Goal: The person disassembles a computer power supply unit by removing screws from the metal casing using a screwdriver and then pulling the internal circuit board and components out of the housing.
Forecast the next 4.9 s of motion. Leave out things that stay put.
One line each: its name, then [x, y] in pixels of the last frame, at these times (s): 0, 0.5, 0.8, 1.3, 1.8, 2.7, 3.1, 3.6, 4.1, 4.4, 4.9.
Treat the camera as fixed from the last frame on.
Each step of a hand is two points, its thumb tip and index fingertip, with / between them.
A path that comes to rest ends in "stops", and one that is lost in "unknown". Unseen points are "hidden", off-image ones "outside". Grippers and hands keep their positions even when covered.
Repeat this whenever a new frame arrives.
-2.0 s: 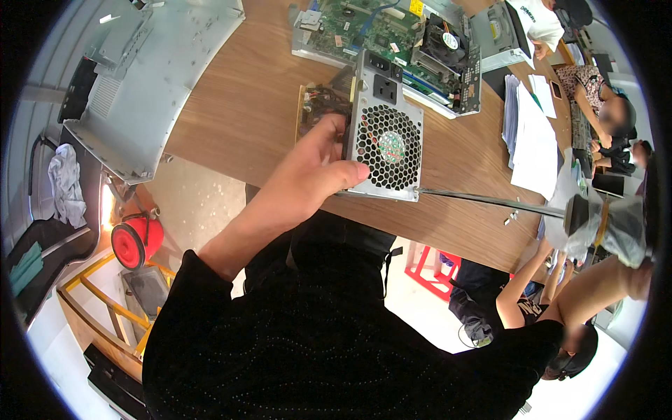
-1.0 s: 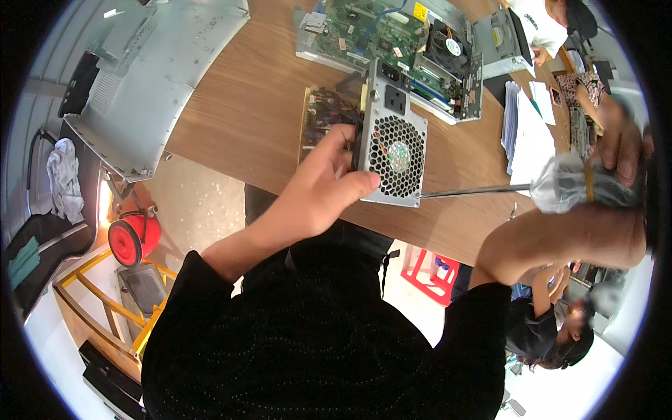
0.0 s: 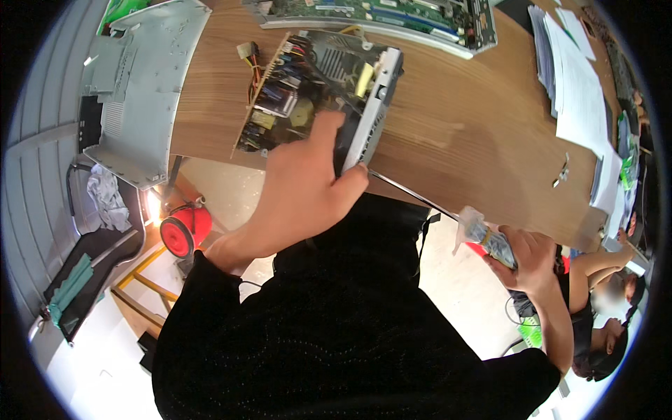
grey metal power supply unit: [336, 103] [327, 99] [327, 101] [325, 97] [330, 95] [331, 97] [329, 96] [332, 100] [325, 96] [323, 96] [321, 81]
long screwdriver with plastic-wrapped handle: [464, 223] [457, 224] [450, 216] [457, 226] [463, 233] [469, 222] [469, 216] [465, 224] [485, 216] [511, 155] [462, 132]
left hand: [358, 164]/[339, 124] [329, 153]/[313, 110] [328, 158]/[314, 115] [321, 148]/[310, 106] [322, 147]/[313, 104] [327, 153]/[311, 109] [326, 153]/[312, 108] [333, 154]/[321, 112] [311, 145]/[311, 101] [309, 142]/[313, 98] [313, 124]/[317, 90]
right hand: [497, 255]/[502, 243] [485, 246]/[491, 238] [496, 215]/[475, 237] [491, 252]/[494, 244] [494, 276]/[505, 261] [501, 256]/[522, 223] [499, 262]/[521, 215] [498, 261]/[511, 228] [512, 262]/[523, 223] [533, 207]/[545, 183] [499, 137]/[508, 109]

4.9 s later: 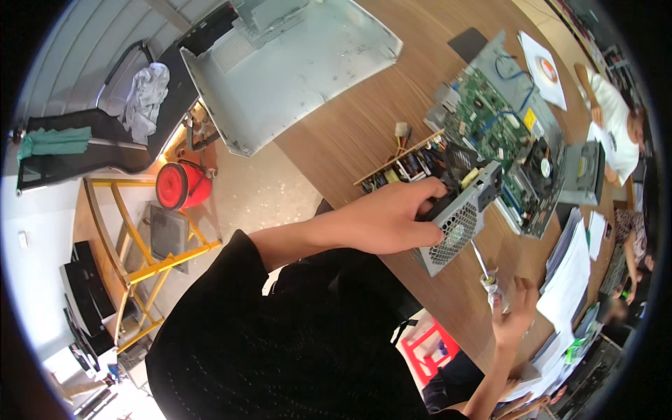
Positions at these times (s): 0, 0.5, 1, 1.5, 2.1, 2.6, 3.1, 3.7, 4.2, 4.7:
grey metal power supply unit: [454, 210] [405, 172] [411, 175] [412, 175] [439, 204] [441, 237] stops
small silver screw: hidden hidden hidden hidden [495, 216] [489, 253] stops
left hand: [437, 236]/[440, 208] [371, 172]/[399, 169] [382, 177]/[404, 169] [390, 191]/[414, 169] [442, 271]/[453, 219] [435, 296]/[445, 245] [433, 304]/[443, 254] [433, 306]/[442, 257] [429, 309]/[442, 262] [430, 307]/[444, 255]
right hand: [502, 291]/[519, 276] [386, 43]/[383, 40] [387, 55]/[384, 57] [388, 50]/[387, 50] [495, 221]/[505, 212] [494, 261]/[498, 251] [492, 257]/[499, 249] [493, 258]/[500, 250] [494, 266]/[500, 253] [503, 263]/[517, 260]

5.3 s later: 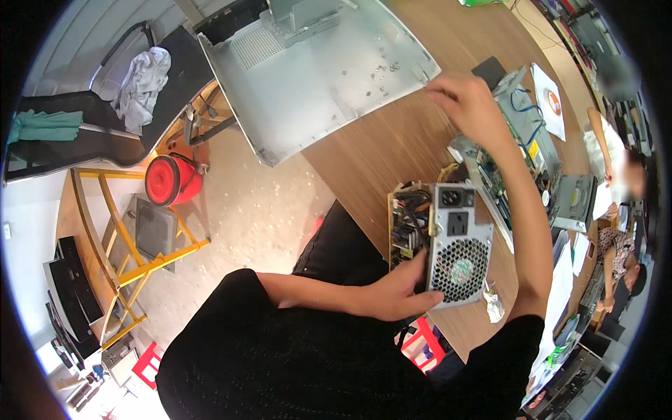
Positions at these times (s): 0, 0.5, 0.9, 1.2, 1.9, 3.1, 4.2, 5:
grey metal power supply unit: [449, 244] [457, 253] [459, 243] [459, 244] [459, 246] [467, 269] [462, 241] [468, 241]
small silver screw: hidden hidden hidden hidden hidden hidden [495, 306] [472, 298]
left hand: [438, 299]/[444, 246] [439, 312]/[439, 269] [447, 306]/[445, 257] [460, 300]/[466, 250] [458, 297]/[463, 251] [456, 332]/[458, 304] [466, 294]/[472, 255] [467, 291]/[479, 255]
right hand: [435, 96]/[433, 90] [388, 79]/[389, 75] [447, 79]/[448, 79] [522, 251]/[520, 248] [511, 281]/[520, 276] [398, 64]/[403, 64] [492, 310]/[501, 299] [474, 308]/[483, 300]

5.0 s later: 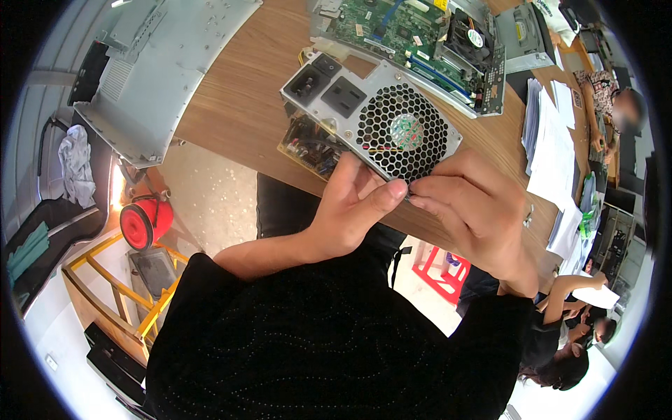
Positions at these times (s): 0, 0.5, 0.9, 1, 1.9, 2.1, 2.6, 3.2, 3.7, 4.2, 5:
grey metal power supply unit: [368, 121] [367, 122] [361, 128] [365, 134] [362, 118] [371, 131] [375, 134] [382, 134] [389, 140] [396, 135] [393, 134]
long screwdriver with plastic-wrapped handle: [465, 181] [465, 181] [465, 181] [465, 181] [553, 260] [550, 265] [553, 272] [552, 269] [543, 275] [556, 272] [504, 276]
small silver screw: [399, 76] [399, 77] [390, 79] [394, 86] [364, 72] [380, 81] [386, 86] [403, 89] [415, 96] [425, 94] [437, 106]
small silver screw: [410, 192] [409, 191] [403, 196] [403, 204] [424, 173] [432, 185] [435, 188] [441, 185] [446, 191] [451, 189] [440, 194]
left hand: [401, 185]/[397, 132] [393, 175]/[398, 134] [380, 180]/[388, 139] [380, 185]/[387, 140] [399, 174]/[386, 120] [412, 193]/[402, 135] [416, 192]/[413, 145] [427, 188]/[427, 151] [432, 193]/[436, 167] [438, 188]/[437, 160] [430, 190]/[433, 173]
right hand: [423, 204]/[426, 190] [421, 211]/[425, 186] [454, 191]/[466, 168] [490, 183]/[501, 164] [599, 342]/[623, 292] [604, 350]/[618, 307] [591, 361]/[616, 307] [583, 361]/[621, 307] [565, 357]/[594, 307] [583, 338]/[622, 293] [505, 320]/[519, 298]

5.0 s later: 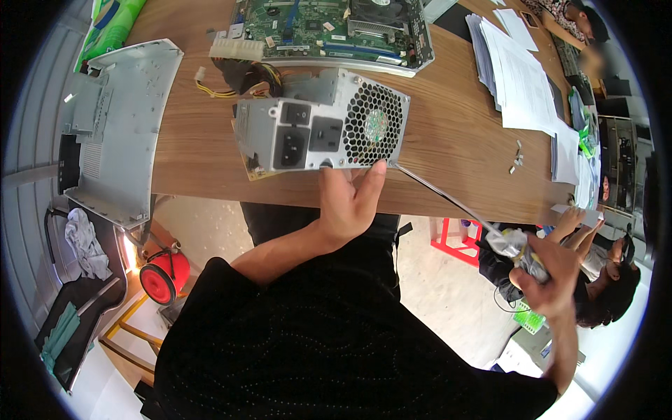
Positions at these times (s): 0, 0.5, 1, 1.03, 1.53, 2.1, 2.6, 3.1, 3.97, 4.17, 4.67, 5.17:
grey metal power supply unit: [323, 124] [328, 137] [331, 128] [332, 131] [323, 128] [317, 127] [316, 131] [318, 133] [317, 129] [319, 126] [334, 118] [334, 109]
long screwdriver with plastic-wrapped handle: [489, 229] [486, 256] [469, 245] [471, 245] [473, 255] [469, 255] [477, 250] [472, 242] [465, 253] [473, 241] [463, 237] [490, 213]
small silver screw: [356, 80] [365, 99] hidden hidden hidden [351, 91] [353, 96] hidden hidden hidden hidden hidden
small silver screw: [393, 164] [393, 178] [386, 179] [386, 179] [380, 180] [374, 172] [377, 172] [377, 176] [376, 171] [376, 174] hidden hidden
left hand: [380, 164]/[379, 146] [379, 178]/[383, 160] [379, 182]/[375, 166] [378, 182]/[375, 165] [370, 178]/[369, 156] [363, 173]/[352, 134] [365, 172]/[365, 148] [367, 173]/[369, 154] [366, 171]/[366, 149] [367, 172]/[367, 154] [374, 173]/[364, 152] [370, 170]/[365, 143]
right hand: [515, 276]/[526, 246] [523, 293]/[535, 286] [515, 262]/[502, 280] [517, 259]/[505, 273] [506, 280]/[509, 265] [506, 283]/[502, 276] [512, 298]/[530, 272] [531, 275]/[539, 227] [493, 305]/[510, 285] [508, 275]/[527, 247] [504, 248]/[483, 254] [514, 263]/[510, 234]

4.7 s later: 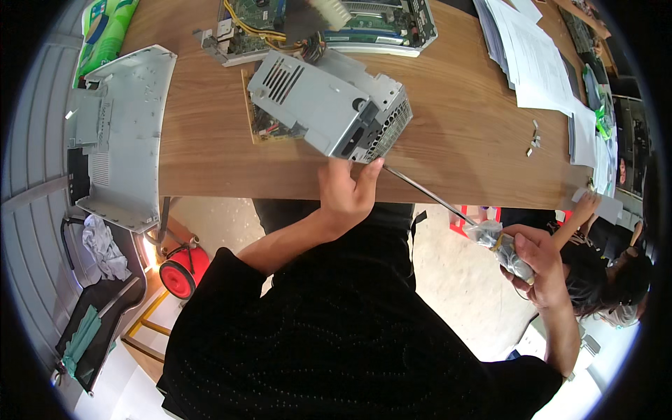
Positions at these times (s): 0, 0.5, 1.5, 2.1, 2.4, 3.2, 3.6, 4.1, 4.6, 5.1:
grey metal power supply unit: [330, 107] [328, 97] [334, 108] [329, 110] [327, 106] [319, 111] [325, 96] [319, 99] stops
long screwdriver with plastic-wrapped handle: [475, 226] [503, 198] [445, 194] [461, 204] [461, 204] [442, 204] [456, 190] [448, 189] stops
left hand: [377, 161]/[366, 140] [372, 159]/[364, 130] [378, 154]/[364, 137] [372, 155]/[359, 137] [370, 155]/[358, 137] [361, 156]/[351, 140] [359, 145]/[354, 125] [355, 147]/[349, 126] [353, 145]/[349, 128] [351, 142]/[345, 123]
right hand: [517, 238]/[496, 243] [529, 254]/[525, 220] [462, 227]/[467, 205] [478, 239]/[487, 227] [520, 229]/[499, 217] [467, 245]/[480, 231] [497, 219]/[478, 217] [490, 214]/[471, 216] [473, 224]/[462, 217] [465, 230]/[470, 209]

